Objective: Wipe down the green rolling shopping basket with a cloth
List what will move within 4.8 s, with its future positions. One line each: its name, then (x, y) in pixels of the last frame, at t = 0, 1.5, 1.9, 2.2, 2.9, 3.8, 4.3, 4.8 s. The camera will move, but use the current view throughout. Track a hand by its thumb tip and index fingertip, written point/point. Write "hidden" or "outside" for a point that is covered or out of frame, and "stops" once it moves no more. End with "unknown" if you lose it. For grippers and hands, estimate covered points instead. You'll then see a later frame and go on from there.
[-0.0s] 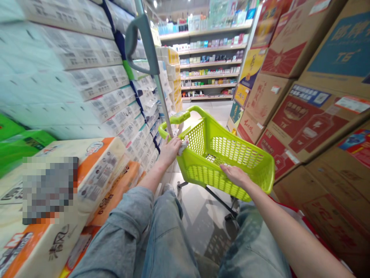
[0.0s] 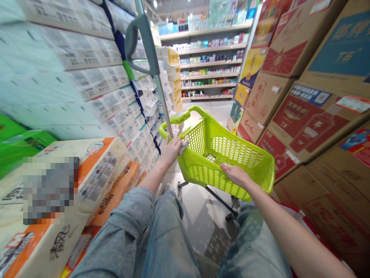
white patterned cloth: (183, 144) (198, 153) (195, 151) (197, 151) (203, 156) (184, 155) (191, 165) (195, 174)
left hand: (182, 146)/(184, 145) (192, 156)/(197, 152) (193, 154)/(193, 151) (196, 153)/(194, 153) (202, 159)/(202, 155) (181, 163)/(182, 156) (190, 165)/(189, 165) (194, 173)/(193, 172)
right hand: (221, 165)/(223, 174) (226, 164)/(227, 166) (226, 163)/(228, 167) (229, 161)/(231, 164) (206, 155)/(205, 160) stops

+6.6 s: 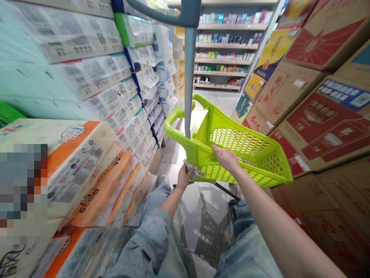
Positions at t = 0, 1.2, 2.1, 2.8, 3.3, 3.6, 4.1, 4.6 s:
green rolling shopping basket: (227, 147) (226, 154) (224, 154) (220, 148) (219, 150) (222, 153) (226, 156) (233, 161)
white patterned cloth: (192, 170) (179, 146) (183, 152) (187, 153) (184, 159) (173, 155) (181, 149) (192, 141)
left hand: (193, 169)/(192, 167) (184, 150)/(181, 137) (190, 149)/(179, 148) (193, 151)/(182, 146) (182, 155)/(186, 152) (167, 155)/(168, 142) unknown
right hand: (212, 147)/(212, 155) (212, 153)/(210, 158) (211, 152)/(212, 161) (212, 146)/(212, 155) (208, 145)/(208, 156) (210, 147)/(210, 158) (211, 149)/(210, 160) (218, 152)/(216, 163)

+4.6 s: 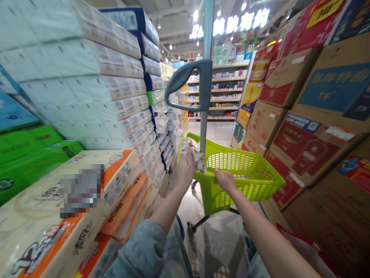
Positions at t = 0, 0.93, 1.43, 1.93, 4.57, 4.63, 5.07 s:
white patterned cloth: (194, 158) (214, 130) (213, 149) (212, 163) hidden (196, 167) (199, 167)
left hand: (190, 148)/(197, 150) (211, 112)/(217, 118) unknown

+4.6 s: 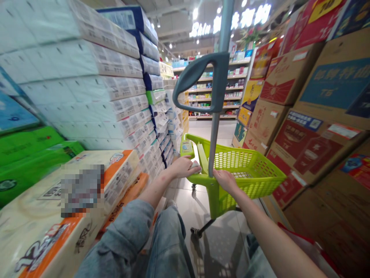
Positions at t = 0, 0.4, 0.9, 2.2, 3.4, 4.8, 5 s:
green rolling shopping basket: (229, 173) (227, 171) (219, 166) (213, 165) (214, 166) (219, 168) (220, 167)
white patterned cloth: (195, 166) (198, 166) (215, 167) (206, 158) (212, 172) (194, 157) (194, 158)
left hand: (201, 168)/(192, 173) (203, 167)/(193, 171) (219, 168)/(210, 172) (208, 161)/(208, 157) (215, 179)/(213, 165) (199, 154)/(194, 155) (199, 155)/(196, 155)

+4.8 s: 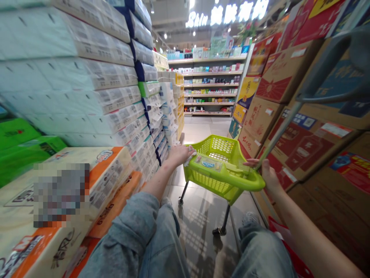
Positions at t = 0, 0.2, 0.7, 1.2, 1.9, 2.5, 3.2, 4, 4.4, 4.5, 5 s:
green rolling shopping basket: (216, 166) (216, 166) (215, 165) (217, 166) (216, 166) (205, 165) (207, 165) (210, 164) stops
white patterned cloth: (190, 155) (190, 156) (190, 158) (199, 159) (199, 166) (192, 176) (189, 166) (199, 171) (195, 177) (185, 174) (188, 175)
left hand: (195, 152)/(190, 152) (196, 152)/(192, 152) (196, 155)/(191, 160) (201, 153)/(198, 155) (206, 158)/(200, 167) (190, 181)/(192, 174) (189, 168)/(190, 165) (199, 168)/(200, 166) (190, 182)/(196, 173) (182, 181)/(186, 171) (179, 173)/(189, 166)
right hand: (264, 159)/(248, 162) (273, 163)/(268, 159) (236, 166)/(235, 175) (237, 167)/(238, 178) (249, 168)/(247, 174) (243, 162)/(242, 168) (239, 159)/(238, 166) (228, 157)/(232, 166) stops

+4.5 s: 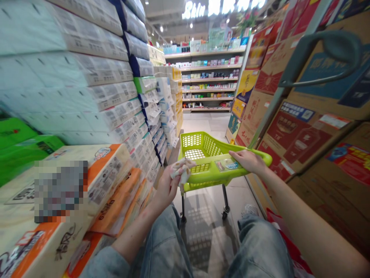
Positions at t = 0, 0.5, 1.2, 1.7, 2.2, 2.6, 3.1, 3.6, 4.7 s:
white patterned cloth: (183, 169) (185, 169) (194, 168) (205, 170) (207, 170) (216, 176) (208, 178) (207, 175) (210, 178)
left hand: (179, 176)/(184, 166) (176, 167)/(187, 161) (186, 172)/(191, 160) (210, 172)/(201, 173) (210, 174)/(206, 172) (216, 187)/(211, 185) (202, 186)/(206, 172) (205, 183)/(199, 175) (205, 181)/(208, 174)
right hand: (229, 151)/(232, 160) (229, 151)/(231, 159) (228, 150)/(231, 160) (229, 151)/(232, 159) (230, 151)/(232, 159) (231, 152)/(233, 159) (231, 150)/(234, 159) (231, 149)/(234, 158) (222, 152)/(224, 159)

